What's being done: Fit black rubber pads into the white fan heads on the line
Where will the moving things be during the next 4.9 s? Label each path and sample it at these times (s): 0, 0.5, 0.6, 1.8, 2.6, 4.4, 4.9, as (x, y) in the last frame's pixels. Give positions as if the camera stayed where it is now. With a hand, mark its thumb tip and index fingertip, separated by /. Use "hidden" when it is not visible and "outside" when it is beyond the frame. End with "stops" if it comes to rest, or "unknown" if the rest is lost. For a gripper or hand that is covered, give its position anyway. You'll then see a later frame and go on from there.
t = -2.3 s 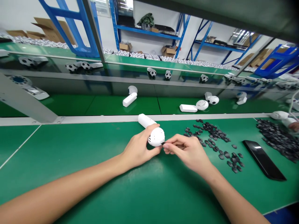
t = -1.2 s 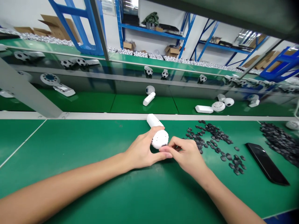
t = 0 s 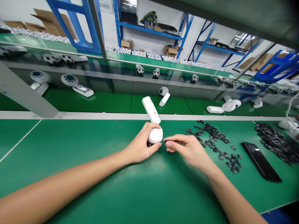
white handheld fan: (154, 122) (161, 125) (160, 125) (153, 121) (163, 129) (162, 98) (162, 98)
white handheld fan: (77, 86) (77, 86) (77, 86) (77, 86) (77, 86) (154, 86) (201, 111)
black rubber pad: hidden hidden hidden (170, 137) (162, 144) hidden hidden
left hand: (159, 144)/(161, 130) (169, 157)/(167, 139) (169, 155)/(166, 140) (161, 141)/(158, 124) (160, 147)/(165, 131) (155, 87)/(152, 84) (176, 111)/(176, 107)
right hand: (167, 143)/(164, 142) (160, 147)/(166, 152) (160, 147)/(167, 153) (172, 138)/(170, 140) (161, 143)/(164, 145) (187, 127)/(186, 131) (221, 120)/(219, 121)

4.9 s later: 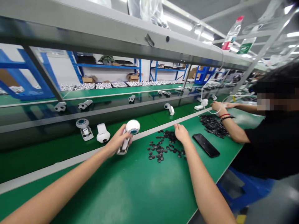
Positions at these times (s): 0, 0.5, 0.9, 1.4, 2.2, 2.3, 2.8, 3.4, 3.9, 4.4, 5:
white handheld fan: (128, 136) (103, 196) (83, 204) (46, 214) (61, 195) (61, 196) (60, 198) (65, 199) (58, 204) (55, 204) (60, 199)
left hand: (131, 134)/(132, 130) (113, 180)/(118, 185) (110, 182)/(116, 183) (98, 178)/(109, 177) (91, 170)/(93, 166) (90, 169)/(93, 164) (86, 165)/(95, 163) (92, 164)/(103, 160) (94, 167)/(104, 163) (103, 175)/(105, 164) (97, 171)/(100, 165)
right hand: (173, 126)/(174, 126) (164, 133)/(167, 131) (168, 130)/(171, 135) (125, 148)/(131, 155) (116, 171)/(116, 167) (115, 170)/(115, 168) (119, 163)/(119, 164) (99, 177)/(106, 176) (100, 177)/(109, 179) (109, 171)/(113, 175) (124, 167)/(125, 170)

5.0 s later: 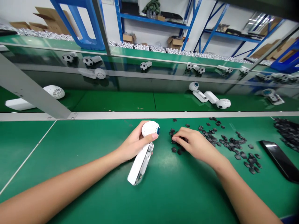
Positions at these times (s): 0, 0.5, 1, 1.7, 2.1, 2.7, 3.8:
white handheld fan: (144, 151) (143, 148) (144, 148) (159, 140) (161, 142) (162, 143) (155, 142)
black rubber pad: hidden hidden (166, 141) (168, 146) (169, 149) hidden hidden
left hand: (159, 134)/(155, 128) (146, 123)/(152, 123) (150, 125)/(154, 121) (162, 146)/(161, 125) (175, 165)/(164, 128) (175, 158)/(168, 131) (163, 154)/(163, 127)
right hand: (174, 139)/(172, 142) (170, 141)/(168, 140) (167, 143)/(164, 142) (167, 152)/(169, 155) (164, 153)/(171, 158) (178, 142)/(179, 151) (173, 129)/(170, 130)

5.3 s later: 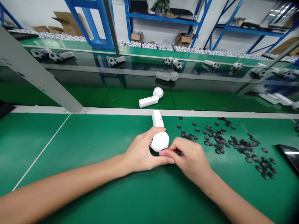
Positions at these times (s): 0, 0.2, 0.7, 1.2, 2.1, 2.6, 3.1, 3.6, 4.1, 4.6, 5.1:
white handheld fan: (159, 134) (159, 133) (150, 129) (156, 130) (163, 128) (161, 127) (156, 125) (159, 122) (176, 137) (170, 136) (157, 83)
black rubber pad: hidden hidden hidden hidden hidden hidden (178, 147) (170, 138) hidden hidden hidden
left hand: (173, 161)/(165, 131) (174, 160)/(166, 130) (159, 137)/(158, 123) (164, 144)/(161, 126) (171, 161)/(169, 141) (168, 149)/(167, 140) (163, 140)/(161, 122) (163, 143)/(162, 127) (164, 152)/(172, 136) (163, 155)/(170, 138) (154, 98)/(152, 99)
right hand: (162, 150)/(172, 155) (164, 148)/(171, 153) (182, 137)/(178, 138) (177, 139)/(176, 139) (161, 150)/(166, 154) (170, 141)/(171, 150) (179, 149)/(179, 148) (172, 143)/(170, 141) (165, 149)/(168, 148) (163, 145)/(168, 151) (197, 121)/(187, 125)

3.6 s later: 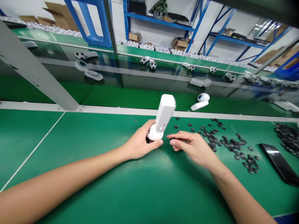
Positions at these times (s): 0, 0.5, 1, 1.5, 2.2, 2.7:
white handheld fan: (161, 121) (177, 135) (172, 134) (161, 84) (209, 79) (209, 79)
white handheld fan: (89, 71) (89, 71) (89, 71) (89, 71) (122, 72) (131, 77)
left hand: (162, 142)/(161, 126) (163, 151)/(171, 135) (162, 153)/(169, 137) (153, 99)/(151, 99) (135, 80)/(131, 76) (135, 83)/(131, 81)
right hand: (171, 141)/(168, 140) (164, 148)/(166, 147) (162, 144)/(166, 150) (193, 121)/(184, 125) (177, 128)/(171, 125) (177, 129)/(176, 130)

